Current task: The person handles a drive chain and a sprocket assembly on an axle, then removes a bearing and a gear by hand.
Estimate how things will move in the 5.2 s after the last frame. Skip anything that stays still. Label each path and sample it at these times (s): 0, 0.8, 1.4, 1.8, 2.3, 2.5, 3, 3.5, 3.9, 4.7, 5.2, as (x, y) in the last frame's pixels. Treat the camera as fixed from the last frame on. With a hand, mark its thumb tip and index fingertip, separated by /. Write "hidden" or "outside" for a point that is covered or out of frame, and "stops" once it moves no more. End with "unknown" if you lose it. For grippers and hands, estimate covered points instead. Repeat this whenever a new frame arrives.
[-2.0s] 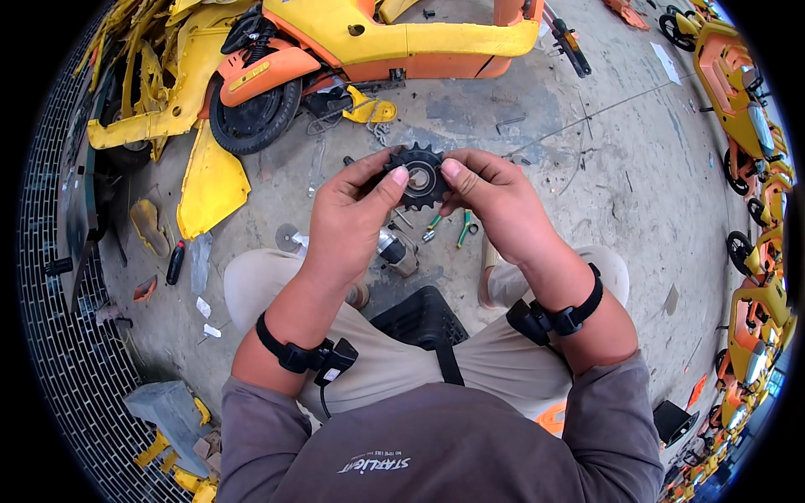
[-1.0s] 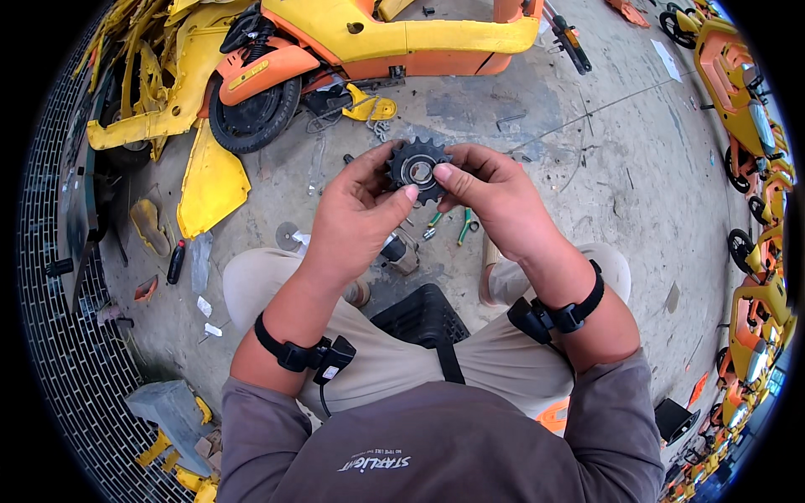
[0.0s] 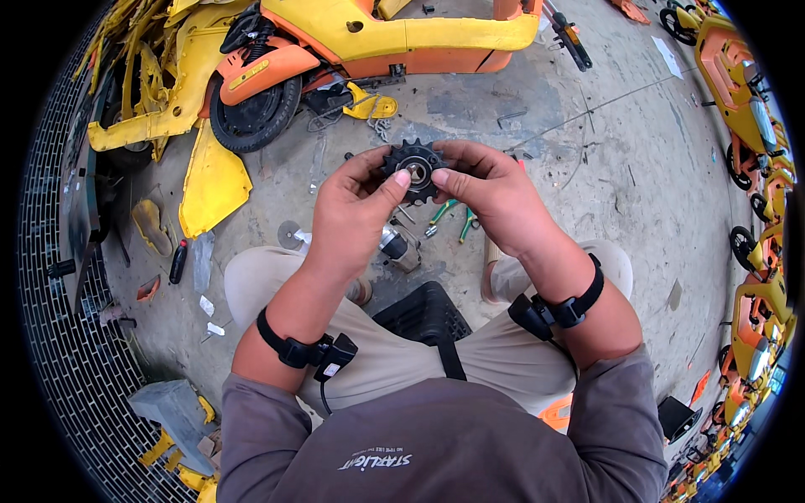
black toothed sprocket: (414, 171) (415, 170) (418, 177) (419, 181) (415, 178) (413, 176) (393, 172) (346, 193) (355, 192) (375, 177) (363, 187)
steel ball bearing: (415, 172) (416, 172) (419, 179) (421, 185) (415, 182) (411, 180) (390, 175) (341, 196) (351, 196) (372, 180) (360, 190)
small thin white strip: hidden hidden hidden hidden hidden (510, 164) (510, 164) (510, 164) (508, 166) (415, 145) (396, 172)
left hand: (404, 171)/(398, 152) (403, 174)/(400, 149) (407, 181)/(404, 156) (408, 187)/(407, 162) (403, 180)/(405, 158) (399, 177)/(400, 157) (376, 172)/(378, 153) (339, 185)/(336, 182) (348, 181)/(341, 184) (357, 178)/(370, 159) (344, 192)/(356, 168)
right hand: (436, 174)/(427, 150) (438, 174)/(429, 148) (437, 171)/(423, 150) (440, 171)/(424, 157) (440, 162)/(419, 154) (442, 153)/(426, 151) (547, 110)/(545, 113) (514, 171)/(514, 165) (514, 170)/(514, 165) (444, 142)/(434, 139) (426, 156)/(416, 148)

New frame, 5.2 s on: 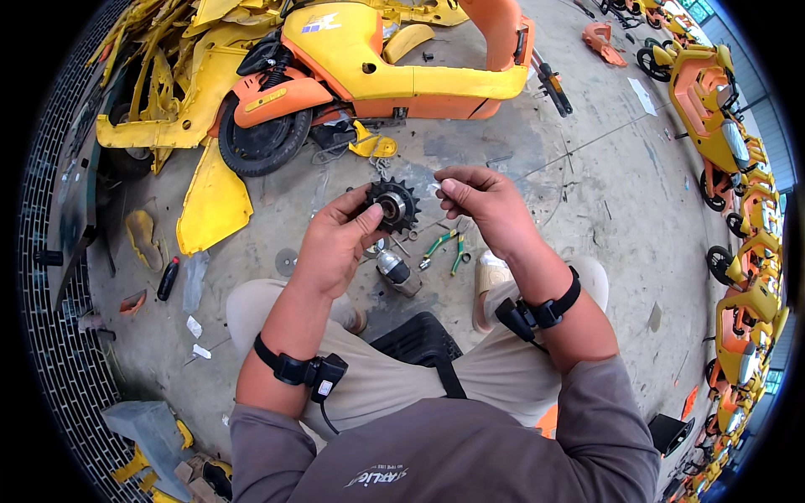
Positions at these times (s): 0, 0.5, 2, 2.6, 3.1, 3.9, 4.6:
black toothed sprocket: (392, 205) (398, 199) (415, 181) (409, 181) (412, 181) stops
steel ball bearing: (390, 207) (397, 203) (419, 186) (415, 186) (420, 187) stops
small thin white strip: (435, 187) (439, 181) (427, 166) (411, 163) (417, 166) stops
left hand: (378, 207)/(385, 189) (387, 201)/(390, 182) (409, 188)/(404, 167) (406, 189)/(398, 167) (413, 194)/(399, 170) (404, 187)/(405, 174) (414, 190)/(405, 175)

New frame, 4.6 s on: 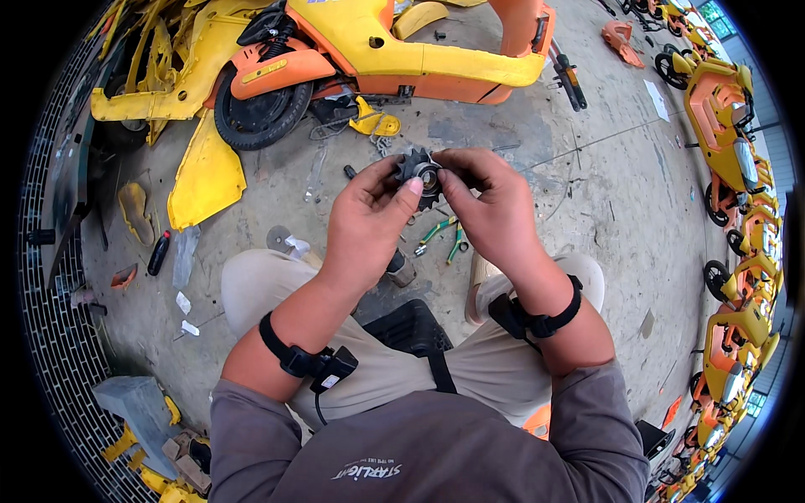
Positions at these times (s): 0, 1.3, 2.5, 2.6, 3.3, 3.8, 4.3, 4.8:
small thin white strip: (428, 158) (459, 162) (427, 163) (427, 162) (427, 166) stops
left hand: (416, 182)/(407, 162) (420, 188)/(408, 163) (413, 185)/(400, 159) (413, 185)/(400, 159) (417, 190)/(405, 161) (415, 187)/(406, 162) (397, 176)/(409, 158) (398, 181)/(406, 160)
right hand: (449, 177)/(443, 158) (457, 168)/(456, 154) (445, 181)/(442, 165) (446, 181)/(443, 165) (450, 184)/(446, 168) (449, 189)/(444, 169) (432, 202)/(441, 169) (427, 193)/(441, 165)

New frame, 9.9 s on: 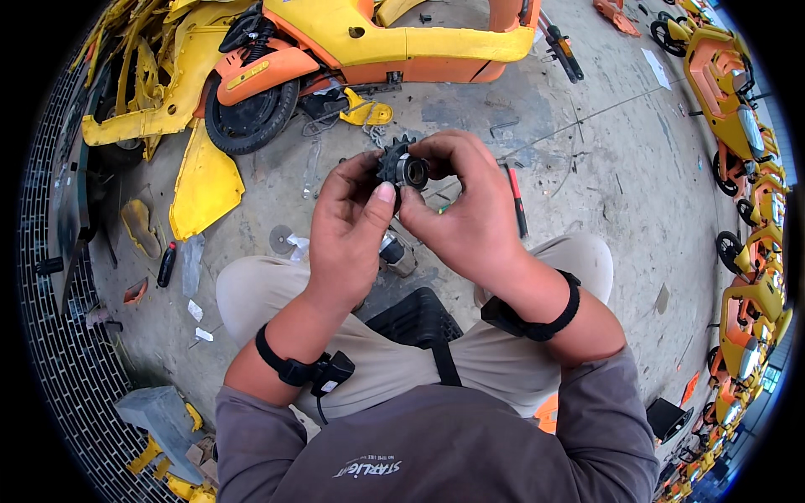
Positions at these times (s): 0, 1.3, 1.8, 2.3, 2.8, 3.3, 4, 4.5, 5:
black toothed sprocket: (398, 166) (394, 164) (392, 165) (400, 172) (405, 177) (399, 201) (397, 208) (399, 200) (405, 188)
steel ball bearing: (413, 171) (404, 167) (392, 167) (400, 173) (403, 179) (394, 202) (391, 210) (394, 204) (401, 194)
small thin white strip: (402, 165) (395, 162) (391, 150) (406, 158) (408, 163) (392, 187) (392, 195) (402, 191) (411, 185)
left hand: (383, 186)/(380, 156) (377, 180)/(376, 154) (359, 174)/(370, 152) (370, 175)/(381, 154) (401, 206)/(382, 154) (389, 224)/(384, 166) (387, 231)/(384, 182) (388, 223)/(392, 173) (403, 221)/(404, 164)
right hand: (413, 193)/(421, 152) (408, 191)/(414, 154) (408, 185)/(419, 132) (421, 152)/(410, 158) (420, 160)/(416, 168) (404, 183)/(408, 189) (400, 191)/(404, 199) (412, 189)/(406, 191) (425, 179)/(417, 180)

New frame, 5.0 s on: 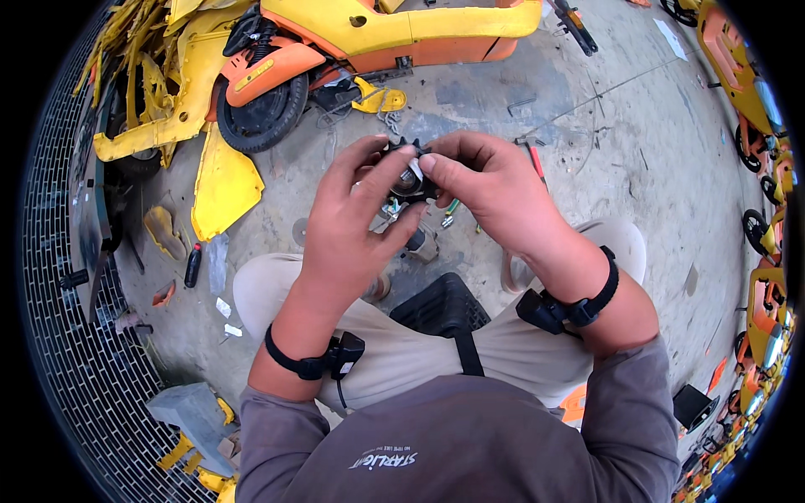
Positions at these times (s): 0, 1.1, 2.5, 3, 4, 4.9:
black toothed sprocket: (410, 174) (417, 179) (412, 180) (416, 180) (424, 175) (419, 145)
steel ball bearing: (406, 180) (411, 194) (404, 195) (409, 193) (393, 184) (371, 173)
small thin white strip: (416, 170) (418, 185) (410, 189) (413, 188) (399, 179) (353, 172)
left hand: (411, 207)/(405, 148) (408, 209)/(412, 170) (404, 207)/(404, 171) (405, 210)/(405, 167) (398, 204)/(386, 163) (332, 181)/(364, 150)
right hand: (429, 162)/(424, 164) (428, 173)/(426, 168) (427, 164)/(413, 163) (428, 161)/(411, 156) (434, 151)/(414, 144) (414, 208)/(409, 166)

